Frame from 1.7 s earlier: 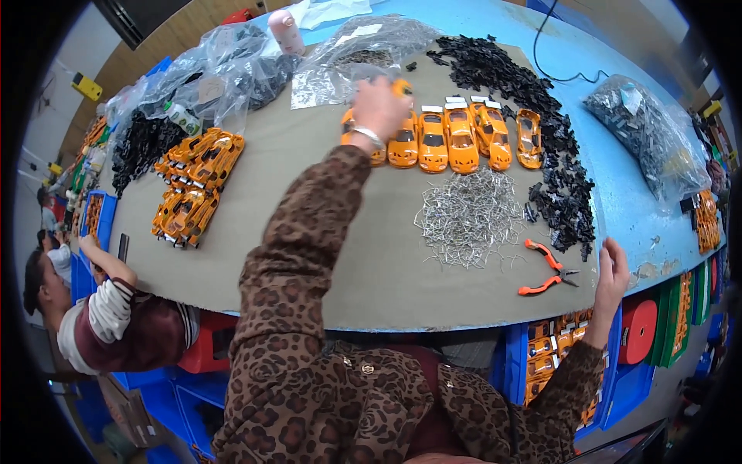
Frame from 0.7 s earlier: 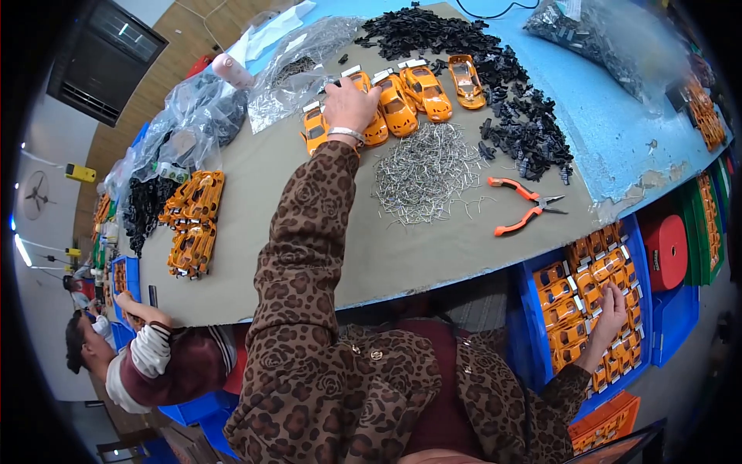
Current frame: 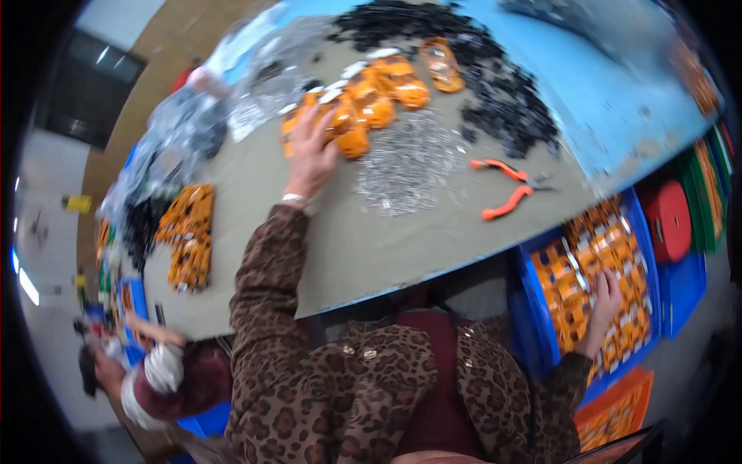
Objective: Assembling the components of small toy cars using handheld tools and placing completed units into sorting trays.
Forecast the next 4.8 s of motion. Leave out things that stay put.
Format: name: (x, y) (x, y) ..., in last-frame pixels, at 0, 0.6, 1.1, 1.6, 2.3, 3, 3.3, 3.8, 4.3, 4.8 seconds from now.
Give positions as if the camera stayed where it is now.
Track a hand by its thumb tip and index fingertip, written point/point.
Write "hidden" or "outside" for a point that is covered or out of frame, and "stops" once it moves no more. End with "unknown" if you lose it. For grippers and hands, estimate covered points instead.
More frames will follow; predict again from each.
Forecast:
bunch of orange car shells: hidden (537, 249) (529, 235) (530, 244) (542, 238) (525, 249) (532, 248) (594, 269) (432, 47) (358, 59)
bunch of orange car shells: hidden (554, 285) (558, 273) (550, 275) (589, 268) (538, 263) (542, 265) (608, 281) (461, 62) (421, 53)
left hand: (337, 147)/(335, 115) (310, 112)/(306, 93) (537, 238)/(527, 226) (545, 236)/(545, 238) (558, 216)/(558, 220) (545, 227)/(542, 239) (551, 228)/(552, 238) (613, 235)/(612, 248) (448, 32)/(450, 39) (375, 52)/(356, 65)
right hand: (601, 275)/(599, 269) (569, 287)/(573, 288) (550, 275)/(575, 276) (552, 269)/(572, 268) (601, 262)/(600, 256) (545, 249)/(554, 259) (550, 253)/(547, 255) (605, 276)/(607, 257) (458, 47)/(449, 42) (406, 43)/(426, 35)

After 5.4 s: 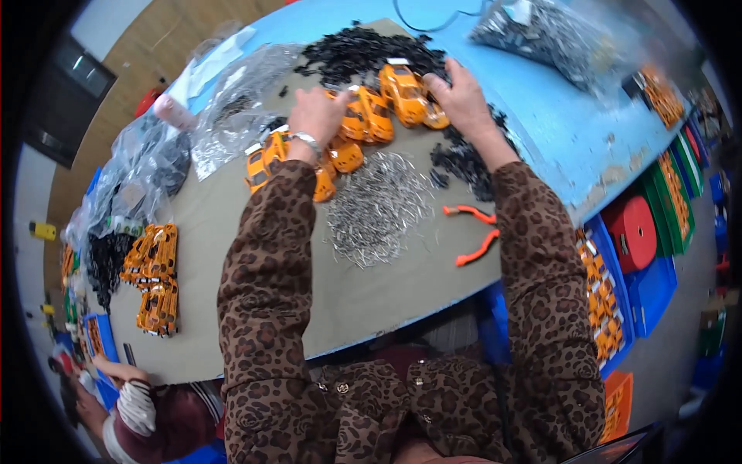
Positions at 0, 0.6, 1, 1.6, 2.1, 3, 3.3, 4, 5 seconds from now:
bunch of orange car shells: (364, 114) (341, 107) stops
stack of orange car shells: hidden (547, 317) (522, 310) (521, 304) (529, 305) (524, 301) (525, 302) (523, 291) (534, 289)
stack of orange car shells: hidden (542, 329) (536, 330) (534, 326) (536, 334) (532, 324) (531, 324) (524, 313) (535, 315)
left hand: (353, 96)/(323, 105) (539, 320)/(538, 300) (535, 308)/(520, 302) (533, 298)/(521, 291) (537, 273)/(521, 281) (532, 301)/(521, 293) (535, 297)/(522, 295) (531, 282)/(521, 285) (545, 272)/(549, 275)
right hand: (429, 82)/(451, 63) (540, 341)/(545, 339) (535, 337)/(544, 334) (525, 358)/(529, 343) (533, 326)/(526, 314) (535, 324)/(548, 320) (533, 326)/(546, 318) (530, 308)/(537, 310) (550, 306)/(551, 290)

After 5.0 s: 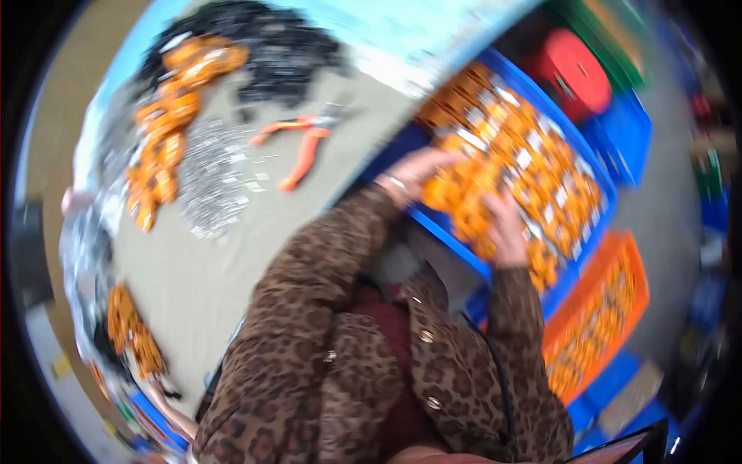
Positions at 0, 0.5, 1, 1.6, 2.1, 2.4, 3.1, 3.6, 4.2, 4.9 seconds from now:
orange-handled pliers: (307, 133) (307, 133) (307, 133) (307, 133) (338, 148) (378, 55) (366, 47) (365, 59) (248, 208) (223, 249)
orange toy car shell: hidden hidden hidden hidden (211, 217) (260, 243) (262, 247) (263, 244) (258, 254) (250, 263)
stack of orange car shells: (450, 183) (309, 105) (163, 127) (172, 123) (169, 163) stops
stack of orange car shells: (478, 211) (378, 96) (187, 79) (190, 72) stops
small black plastic part: hidden hidden hidden hidden hidden hidden (308, 94) (306, 110) (219, 269) (216, 288)
left hand: (463, 157)/(476, 159) (269, 80)/(301, 51) (141, 114)/(152, 115) (153, 110)/(150, 125) (167, 196)/(204, 180) (217, 220)/(266, 209) (218, 225)/(266, 209) (214, 225)/(263, 207) (196, 241)/(233, 224) (194, 256)/(218, 237)
right hand: (489, 196)/(489, 175) (371, 86)/(360, 42) (156, 86)/(164, 71) (178, 66)/(182, 40) (334, 168)/(292, 133) (339, 68)/(334, 24) outside (344, 9)/(368, 6) (203, 195)/(180, 171) (173, 271)/(154, 243)

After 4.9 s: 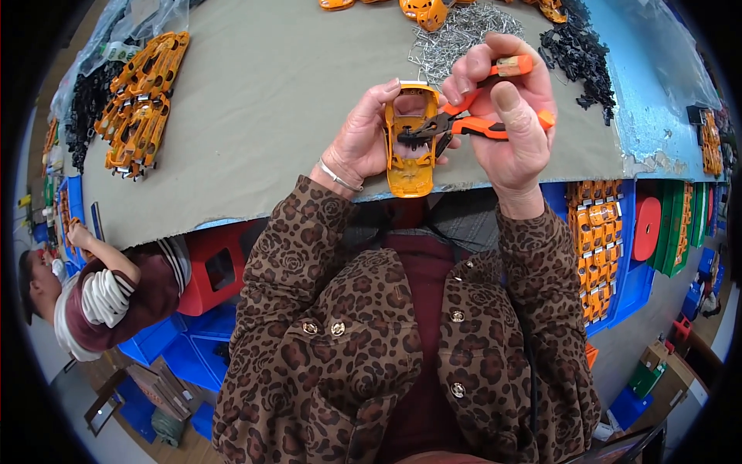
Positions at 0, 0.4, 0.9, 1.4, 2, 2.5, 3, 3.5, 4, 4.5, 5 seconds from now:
orange-handled pliers: (466, 114) (461, 111) (453, 110) (456, 136) (432, 214) (539, 156) (540, 148) (553, 147) (637, 100) (613, 33) (570, 5)
orange toy car shell: (410, 140) (412, 137) (413, 132) (413, 135) (417, 133) (282, 57) (277, 50) stops
small black plastic part: (412, 138) (412, 143) (410, 142) (406, 146) (415, 141) (292, 55) (291, 48) stops
left hand: (389, 78)/(438, 93) (389, 76)/(440, 87) (392, 74)/(439, 82) (393, 77)/(438, 84) (401, 74)/(433, 97) (234, 52)/(229, 55) (424, 207)/(424, 209) (366, 222)/(369, 222) (416, 235)/(425, 222) (577, 70)/(573, 46) (561, 58)/(559, 30)
right hand: (510, 92)/(489, 35) (492, 67)/(469, 17) (487, 61)/(469, 16) (492, 102)/(485, 59) (478, 201)/(498, 135) (523, 128)/(537, 105) (519, 140)/(514, 119) (530, 164)/(524, 143) (626, 92)/(636, 82) (604, 31)/(596, 12) (565, 12)/outside

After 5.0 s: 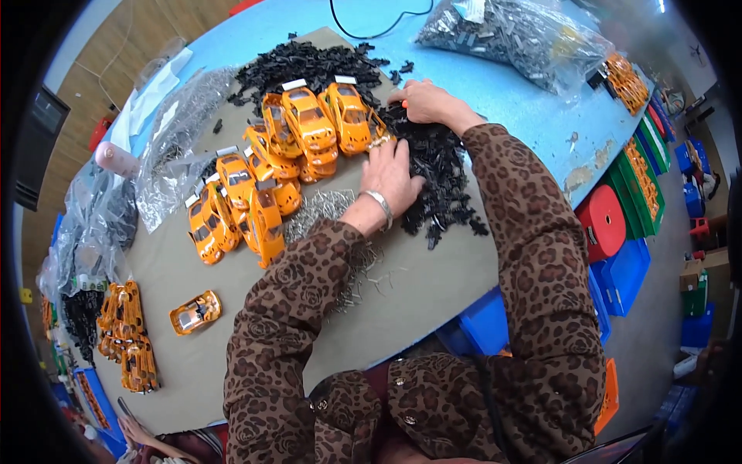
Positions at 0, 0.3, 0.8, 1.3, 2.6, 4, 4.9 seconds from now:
orange-handled pliers: (405, 102) (453, 149) (514, 176) (520, 222) (536, 224) (538, 229) (442, 266)
orange toy car shell: (196, 312) (196, 312) (196, 312) (196, 312) (207, 289) (185, 301) (185, 301)
orange toy car shell: (203, 231) (203, 231) (203, 231) (203, 231) (203, 231) (214, 221) (289, 303)
small black plastic part: (203, 307) (203, 307) (203, 307) (203, 307) (217, 290) hidden hidden
small black plastic part: hidden (484, 236) (484, 236) (490, 244) (507, 235) (502, 239) (386, 262)
pile of black plastic parts: (435, 172) (439, 201) (432, 204) stops
left hand: (415, 179)/(402, 146) (412, 205)/(408, 177) (399, 246)/(402, 221) (351, 353)/(351, 335) (202, 281)/(190, 276) (219, 202)/(208, 208) (246, 272)/(299, 270)
right hand: (409, 107)/(390, 101) (443, 153)/(417, 135) (499, 168)/(494, 132) (538, 199)/(540, 155) (555, 193)/(563, 173) (560, 204)/(570, 183) (524, 247)/(518, 211)

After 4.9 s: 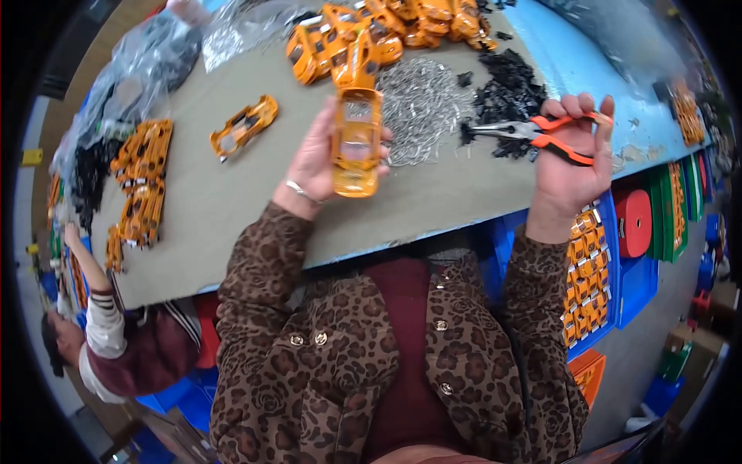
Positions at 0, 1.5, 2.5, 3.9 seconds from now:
orange-handled pliers: (536, 131) (378, 152) (390, 204) (552, 106)
orange toy car shell: (357, 142) (371, 172) (370, 172) hidden
small black plastic part: (467, 132) (348, 181) (347, 196) hidden
left hand: (322, 99)/(377, 114) (352, 122)/(391, 126) (358, 119)/(396, 128) (297, 49)/(272, 44)
right hand: (610, 131)/(608, 101) (407, 108)/(402, 55) (400, 198)/(418, 163) (589, 103)/(598, 79)

